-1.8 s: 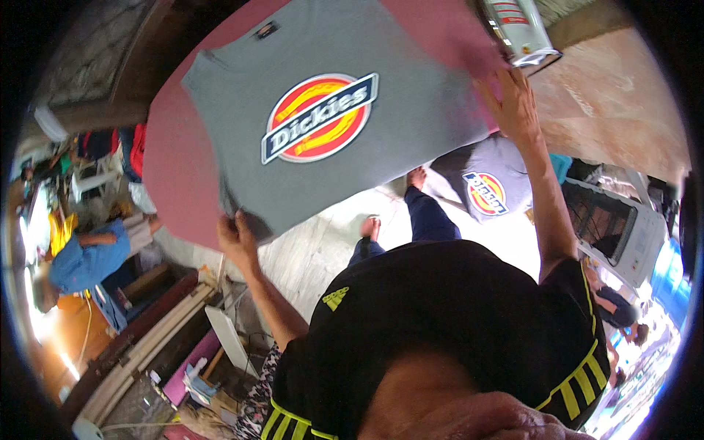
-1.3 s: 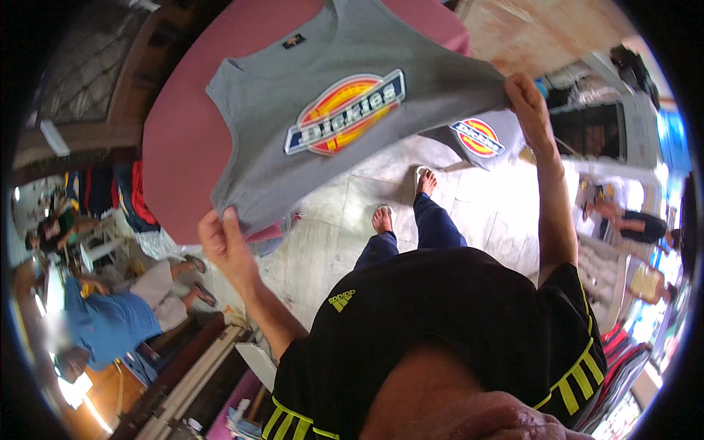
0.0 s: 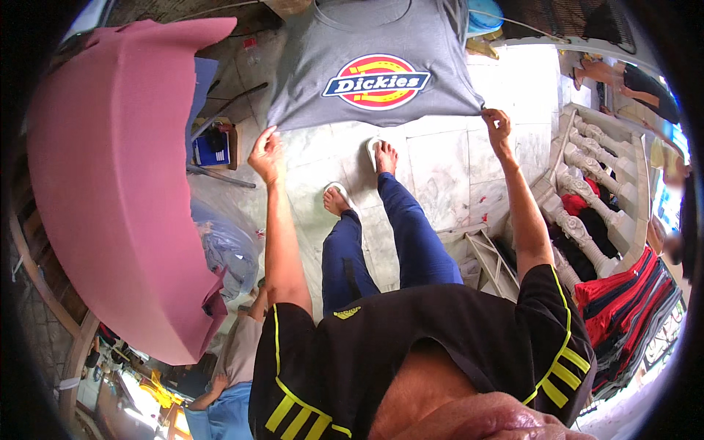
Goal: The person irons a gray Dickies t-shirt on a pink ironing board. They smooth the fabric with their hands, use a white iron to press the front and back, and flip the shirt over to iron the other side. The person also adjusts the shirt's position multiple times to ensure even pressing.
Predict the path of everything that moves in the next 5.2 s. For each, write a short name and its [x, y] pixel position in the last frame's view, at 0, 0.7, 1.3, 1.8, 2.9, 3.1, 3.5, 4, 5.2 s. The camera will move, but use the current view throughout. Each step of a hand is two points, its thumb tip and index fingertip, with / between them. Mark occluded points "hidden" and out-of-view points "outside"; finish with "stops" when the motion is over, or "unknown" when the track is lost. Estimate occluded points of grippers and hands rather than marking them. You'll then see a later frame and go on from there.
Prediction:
gray Dickies sleeveless shirt: [376, 75] [362, 63] stops
gray Dickies sleeveless shirt: hidden hidden hidden [191, 276] [167, 417] [142, 399] [96, 374] [109, 306] [90, 314]
left hand: [273, 131]/[271, 124] [301, 157]/[277, 149] [265, 257]/[258, 260] [219, 288]/[218, 289] outside outside [109, 433]/[111, 437] [166, 308]/[137, 289] [124, 301]/[113, 281]
right hand: [483, 111]/[483, 108] [450, 108]/[448, 88] [131, 284]/[123, 294] [123, 275]/[106, 255] [147, 311]/[132, 307] [162, 345]/[149, 322] [78, 360]/[61, 332] [162, 291]/[161, 281] [146, 299]/[132, 285]

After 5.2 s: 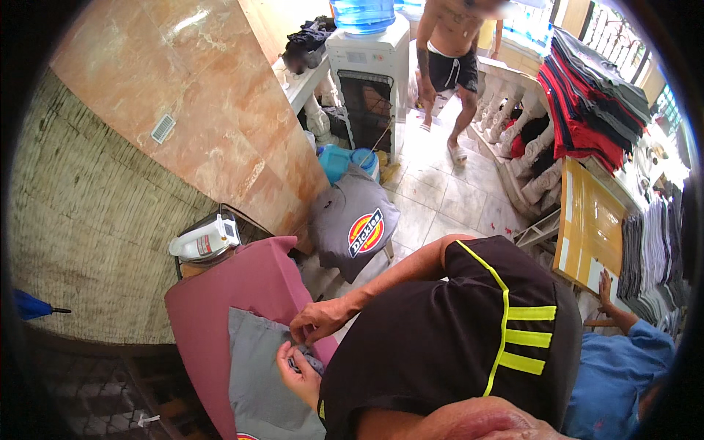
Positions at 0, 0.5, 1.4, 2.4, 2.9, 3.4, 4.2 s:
gray Dickies sleeveless shirt: [264, 379] [269, 395] [253, 411] outside outside outside [454, 426]
left hand: [295, 351]/[286, 343] [297, 379]/[290, 369] outside unknown
right hand: [310, 346]/[300, 342] [311, 361]/[301, 358] [263, 336]/[250, 343] unknown

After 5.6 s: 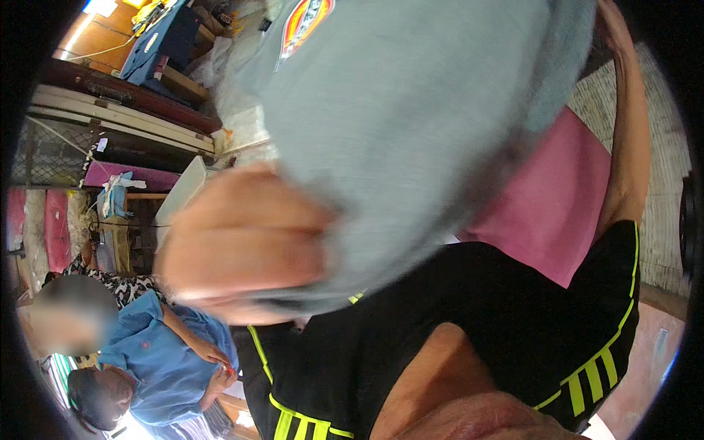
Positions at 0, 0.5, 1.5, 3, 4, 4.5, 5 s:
gray Dickies sleeveless shirt: [418, 121] [441, 132] [479, 167] [481, 157] stops
left hand: [280, 225]/[278, 188] [497, 242]/[515, 217] [544, 285]/[563, 270] [439, 185]/[428, 181] [358, 76]/[347, 75] [432, 99]/[429, 76] [439, 65]/[427, 58]

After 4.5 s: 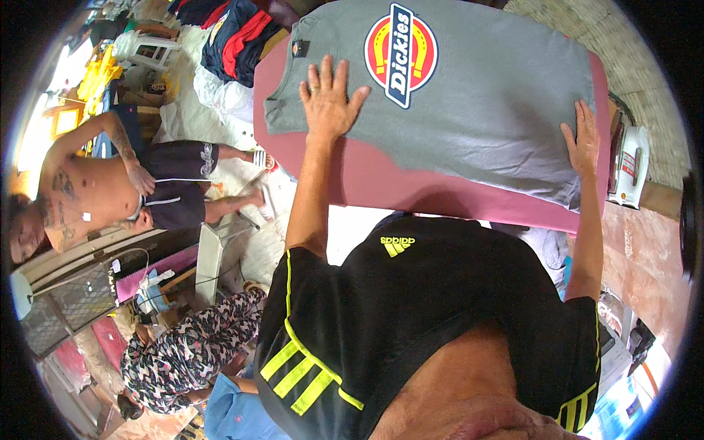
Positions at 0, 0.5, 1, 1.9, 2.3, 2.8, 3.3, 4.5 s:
white clothes iron: [629, 166] [629, 166] [629, 166] [629, 166] [624, 161] [623, 171] [510, 78] [547, 106]
left hand: [355, 83]/[338, 62] [342, 43]/[328, 43] [309, 109]/[278, 96] [512, 203]/[528, 170] [553, 226]/[571, 200] [507, 133]/[501, 96] [448, 112]/[421, 76] [438, 108]/[415, 75]
right hand: [566, 122]/[578, 101] [566, 123]/[578, 102] [568, 125]/[577, 104] [561, 174]/[580, 154] [634, 160]/[643, 155] [632, 156]/[631, 157] [508, 63]/[519, 58] [542, 90]/[549, 78]

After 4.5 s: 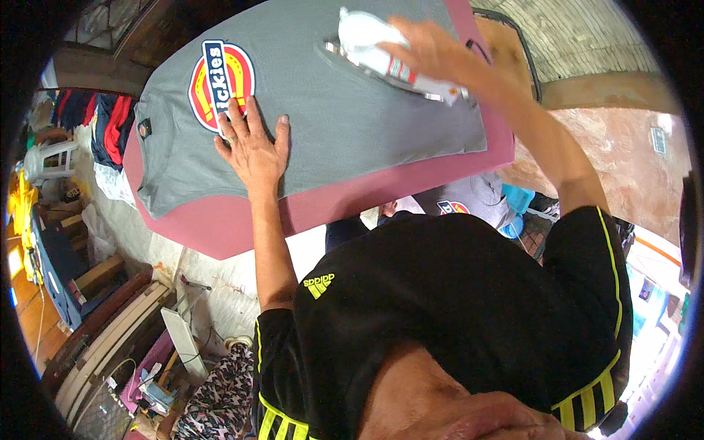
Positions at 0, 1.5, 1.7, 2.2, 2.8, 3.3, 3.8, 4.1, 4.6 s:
gray Dickies sleeveless shirt: [303, 104] [303, 104] [303, 104] [303, 104] [303, 104] [303, 104] [303, 104] [303, 104] [318, 68]
white clothes iron: [394, 60] [443, 101] [428, 133] [342, 98] [306, 21] [331, 38] [336, 125] [329, 156] [316, 179]
left hand: [284, 120]/[250, 100] [278, 123]/[239, 106] [273, 137]/[231, 129] [270, 144]/[235, 136] [278, 151]/[250, 136] [266, 148]/[233, 141] [241, 169]/[212, 166] [230, 175]/[204, 171] [166, 178]/[146, 190]
right hand: [382, 46]/[390, 28] [441, 96]/[442, 80] [425, 126]/[430, 107] [325, 91]/[334, 70] [287, 1]/outside [300, 3]/outside [315, 112]/[332, 92] [304, 148]/[321, 123] [296, 164]/[313, 141]

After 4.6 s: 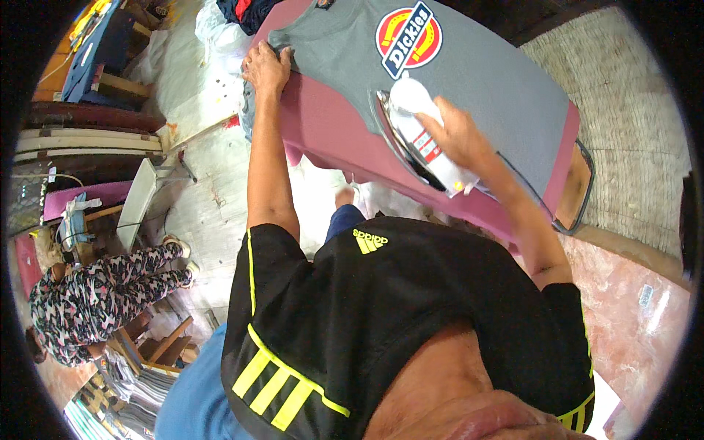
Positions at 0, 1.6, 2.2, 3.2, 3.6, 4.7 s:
gray Dickies sleeveless shirt: [451, 88] [420, 69] [420, 69] [450, 98] [459, 103] [409, 115]
white clothes iron: [422, 136] [313, 65] [277, 59] [301, 66] [305, 54] [460, 76]
left hand: [287, 51]/[264, 43] [343, 36]/[336, 34] [302, 24]/[298, 24] [280, 43]/[273, 47] [274, 41]/[268, 45] [391, 119]/[390, 83]
right hand: [418, 116]/[434, 117] [298, 39]/[313, 37] [270, 38]/[285, 32] [293, 54]/[316, 56] [292, 38]/[314, 36] [469, 36]/[473, 43]

